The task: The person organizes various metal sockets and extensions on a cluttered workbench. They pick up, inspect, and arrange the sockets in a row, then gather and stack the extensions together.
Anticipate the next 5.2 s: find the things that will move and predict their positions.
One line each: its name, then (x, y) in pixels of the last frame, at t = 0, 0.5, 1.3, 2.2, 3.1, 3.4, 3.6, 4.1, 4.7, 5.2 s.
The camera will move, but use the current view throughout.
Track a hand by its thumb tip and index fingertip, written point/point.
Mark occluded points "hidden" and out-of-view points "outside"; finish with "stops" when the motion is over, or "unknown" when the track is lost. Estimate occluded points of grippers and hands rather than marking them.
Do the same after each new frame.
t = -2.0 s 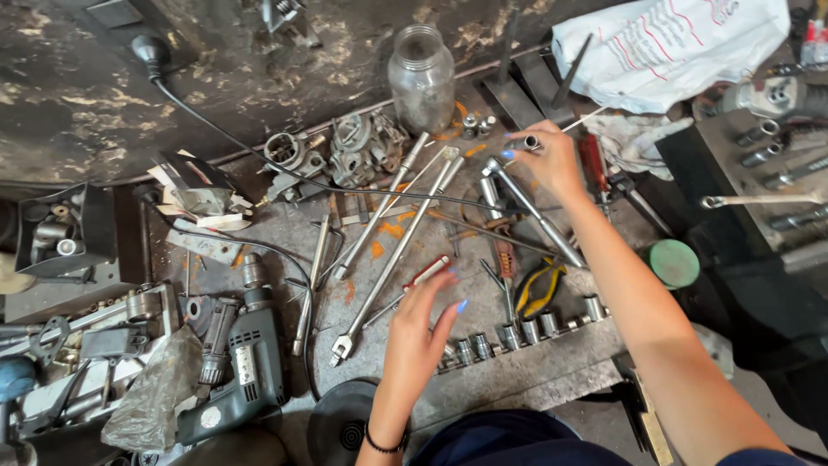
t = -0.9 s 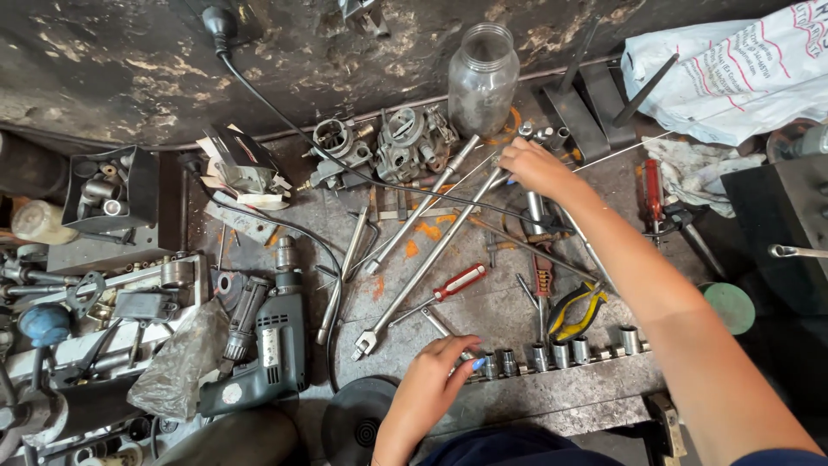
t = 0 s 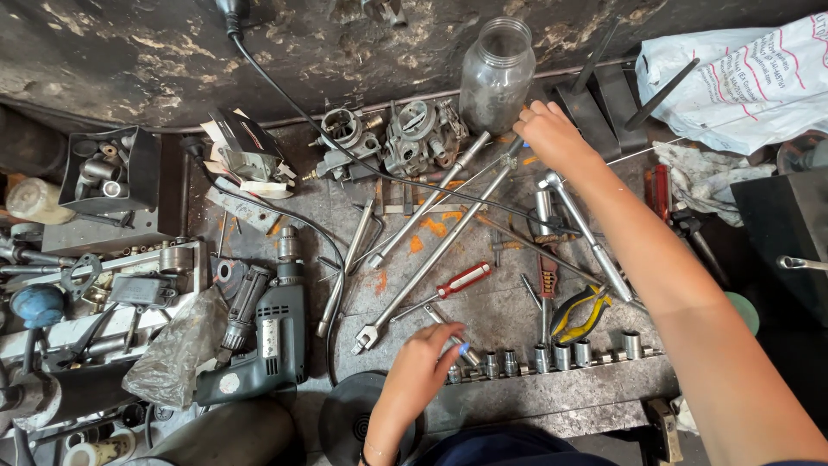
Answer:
long chrome extension bar: (409, 225) (433, 204) (371, 282) (502, 354) (439, 347) (414, 356) (422, 366) (443, 380) (419, 393) (316, 450)
deep steel socket: (475, 148) (474, 151) (441, 203) (563, 281) (689, 212) (582, 159) (552, 127) (511, 132) (515, 140) (515, 140)
long swivel-head breaker bar: (437, 252) (437, 252) (437, 252) (437, 252) (437, 252) (437, 252) (437, 252) (437, 252) (435, 256) (452, 260)
left hand: (461, 349)/(463, 329) (419, 229)/(417, 205) (396, 260)/(397, 259) (513, 343)/(500, 354) (446, 343)/(440, 351) (424, 343)/(417, 359) (442, 346)/(433, 356) (474, 363)/(456, 375) (448, 371)/(442, 391) (337, 433)/(346, 417)
right hand: (549, 142)/(528, 139) (546, 143)/(544, 137) (526, 165)/(524, 139) (584, 218)/(589, 253) (762, 189)/(744, 195) (582, 154)/(580, 147) (540, 135)/(530, 126) (516, 137)/(504, 130) (445, 257)/(446, 247) (451, 280)/(451, 255)

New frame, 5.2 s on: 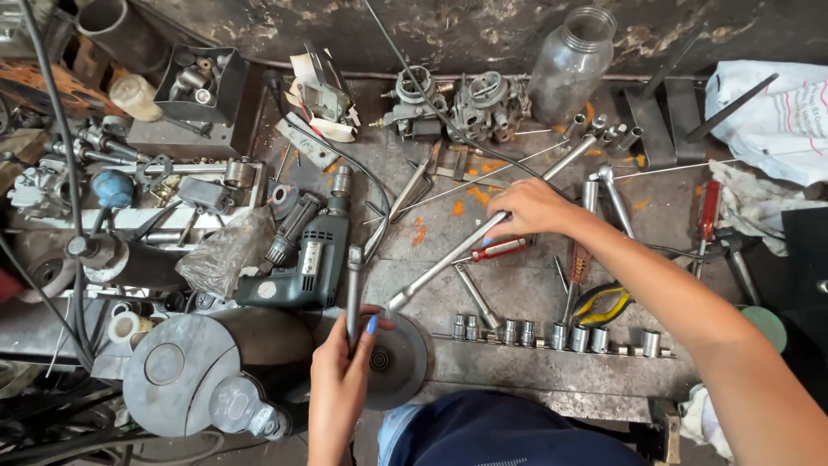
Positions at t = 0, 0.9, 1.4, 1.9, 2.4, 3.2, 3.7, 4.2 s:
long chrome extension bar: (352, 334) (379, 384) (372, 368) (368, 347) (375, 327) (387, 287) (416, 286) (484, 283)
long swivel-head breaker bar: (492, 224) (397, 340) (383, 332) (380, 304) (378, 291) (391, 265) (408, 274) (472, 282)
slim steel extension bar: (395, 210) (395, 210) (395, 210) (376, 228) (450, 297) (401, 289) (403, 287) (459, 291)
short chrome extension bar: (477, 296) (477, 296) (477, 296) (477, 296) (477, 296) (477, 296) (468, 284) (527, 245)
left hand: (372, 326)/(381, 317) (401, 358)/(414, 362) (395, 340)/(396, 351) (396, 312)/(384, 332) (395, 297)/(396, 299) (417, 269)/(407, 284) (418, 269)/(425, 265) (483, 268)/(482, 247)
right hand: (488, 240)/(492, 220) (409, 358)/(411, 310) (435, 191)/(403, 190) (405, 184)/(407, 185) (461, 242)/(454, 229) (463, 280)/(471, 272) (462, 296)/(476, 295) (528, 260)/(518, 249)

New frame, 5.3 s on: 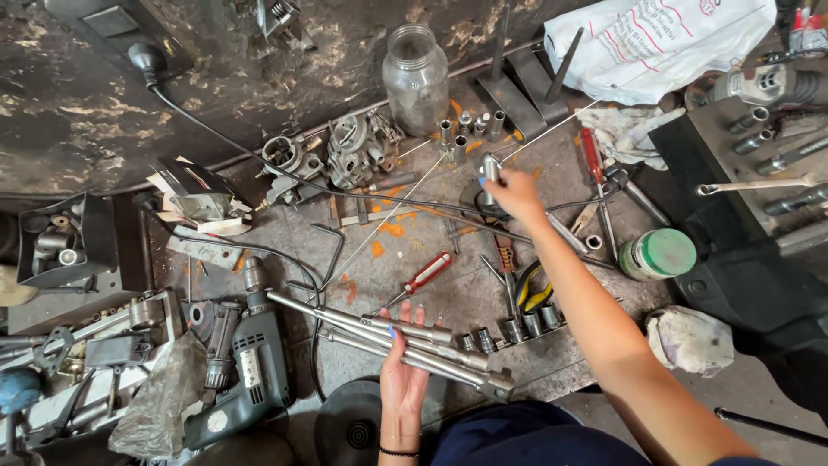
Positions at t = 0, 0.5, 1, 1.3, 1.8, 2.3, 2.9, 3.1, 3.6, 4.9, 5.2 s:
long swivel-head breaker bar: (388, 342) (396, 342) (399, 344) (400, 348) (403, 348) (399, 341) (383, 337) (392, 344) (371, 350) (381, 356) (384, 358)
slim steel extension bar: (395, 359) (400, 356) (402, 359) (402, 362) (405, 361) (404, 356) (391, 350) (401, 358) (376, 366) (384, 371) (388, 371)
short chrome extension bar: (408, 329) (414, 331) (417, 333) (417, 336) (419, 334) (418, 329) (420, 328) (423, 335) (401, 343) (407, 349) (409, 350)
wide deep chrome socket: (492, 179) (497, 198) (496, 231) (511, 235) (545, 157) (537, 166) stops
short fat chrome socket: (594, 242) (594, 242) (594, 242) (594, 242) (594, 242) (594, 242) (594, 242) (594, 242) hidden (590, 322) (606, 349)
left hand: (398, 333)/(385, 314) (404, 333)/(392, 313) (406, 335)/(395, 314) (407, 338)/(396, 318) (407, 336)/(397, 312) (408, 332)/(400, 311) (396, 326)/(398, 313) (403, 333)/(405, 316) (380, 343)/(380, 327) (386, 346)/(386, 331) (387, 346)/(389, 332)
right hand: (485, 183)/(488, 188) (502, 195)/(489, 195) (484, 243)/(506, 229) (498, 245)/(526, 236) (530, 164)/(540, 150) (528, 180)/(545, 153) (457, 352)/(465, 367) (456, 379)/(445, 382) (611, 257)/(589, 239) (581, 348)/(608, 302) (582, 356)/(618, 334)

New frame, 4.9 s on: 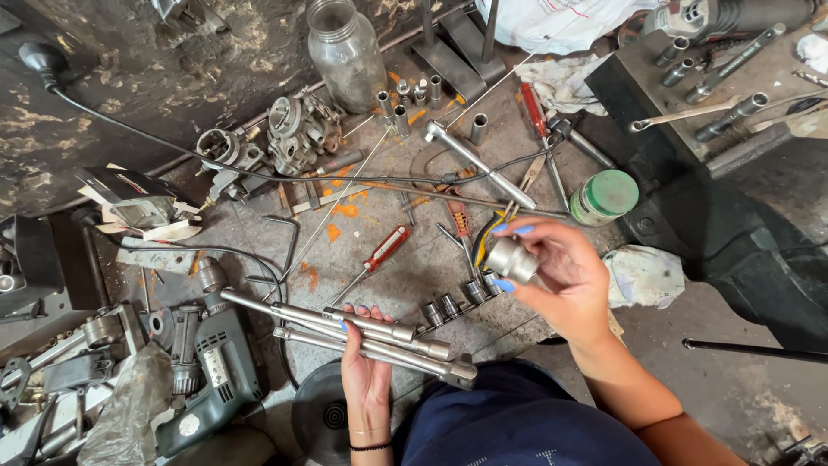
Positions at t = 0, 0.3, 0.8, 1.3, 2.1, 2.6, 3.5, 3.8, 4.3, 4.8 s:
long chrome extension bar: (360, 329) (361, 329) (364, 330) (362, 331) (362, 330) (372, 329) (389, 323) (399, 316) (420, 309) (415, 305)
long swivel-head breaker bar: (345, 334) (348, 335) (352, 334) (349, 336) (349, 336) (359, 333) (373, 323) (380, 316) (405, 308) (396, 302)
slim steel extension bar: (352, 348) (355, 348) (359, 350) (356, 350) (353, 350) (363, 347) (380, 340) (389, 334) (413, 325) (408, 319)
short chrome extension bar: (370, 324) (372, 324) (374, 324) (372, 325) (371, 327) (380, 326) (401, 322) (410, 319) (430, 310) (426, 306)
short fat chrome socket: (512, 260) (525, 282) (470, 227) (478, 228) (583, 203) (563, 249) (570, 269) hidden hidden hidden
metal rail of sockets: (475, 294) (475, 294) (475, 294) (475, 294) (475, 294) (475, 294) (494, 300) (485, 297) (496, 294) (490, 286)
left hand: (348, 324)/(348, 310) (350, 323)/(351, 310) (353, 323)/(353, 308) (352, 325)/(352, 312) (350, 324)/(349, 314) (362, 322)/(361, 312) (384, 316)/(384, 306) (395, 313)/(394, 303) (418, 300)/(421, 294) (415, 291)/(419, 288)
right hand: (509, 287)/(527, 239) (507, 294)/(535, 266) (481, 215)/(454, 221) (474, 252)/(482, 212) (602, 201)/(581, 183) (544, 258)/(557, 237) (556, 272)/(549, 253) (549, 268)/(546, 251) (576, 274)/(538, 250) (531, 295)/(530, 274)

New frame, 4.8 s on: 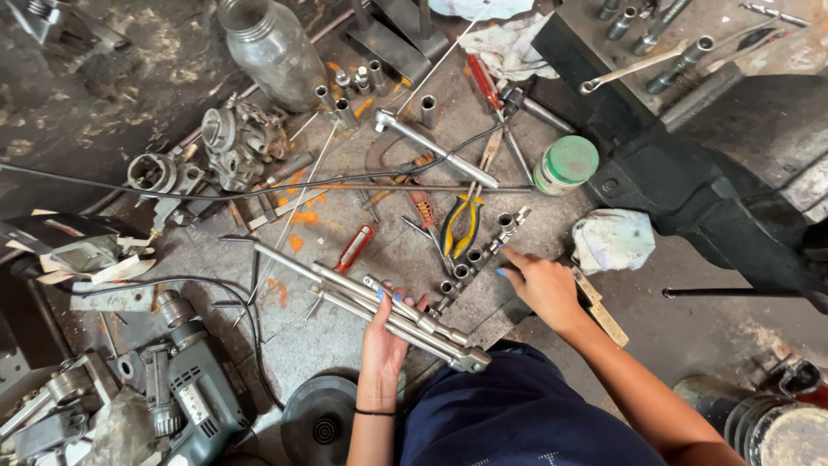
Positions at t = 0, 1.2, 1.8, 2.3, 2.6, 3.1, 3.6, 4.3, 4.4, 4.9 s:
long chrome extension bar: (389, 304) (357, 305) stops
long swivel-head breaker bar: (369, 306) (369, 280) (364, 273) stops
slim steel extension bar: (382, 322) (347, 294) (341, 266) stops
short chrome extension bar: (400, 304) hidden hidden (361, 305) stops
metal rail of sockets: (462, 273) (445, 292) (451, 292) (455, 306) (457, 312) (454, 312) (459, 316) (461, 311) stops
left hand: (385, 291)/(390, 286) (358, 298)/(357, 285) (387, 282)/(371, 262) (482, 285)/(481, 258) (482, 298)/(489, 273) (466, 300)/(480, 269) (485, 287)/(487, 270) stops
right hand: (505, 275)/(501, 253) (495, 264)/(495, 248) (496, 261)/(499, 254) (503, 270)/(507, 261) (510, 292)/(502, 266) (510, 300)/(495, 259) (531, 251)/(519, 244) (521, 258)/(510, 243) (521, 258)/(510, 244) (524, 252)/(509, 238)

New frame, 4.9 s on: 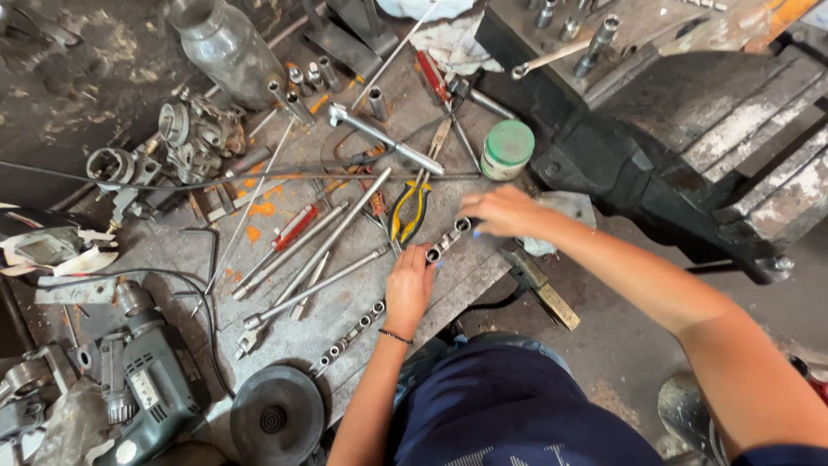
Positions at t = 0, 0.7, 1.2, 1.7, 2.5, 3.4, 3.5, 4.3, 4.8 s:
short fat chrome socket: hidden (488, 183) (488, 197) (498, 197) (476, 213) (477, 210) (477, 210) (482, 194) (494, 198)
right hand: (473, 235)/(459, 222) (480, 180)/(483, 195) (496, 198)/(477, 184) (506, 205)/(492, 184) (491, 212)/(474, 210) (482, 222)/(473, 206) (481, 221)/(471, 204) (488, 195)/(481, 181) (502, 182)/(496, 194)

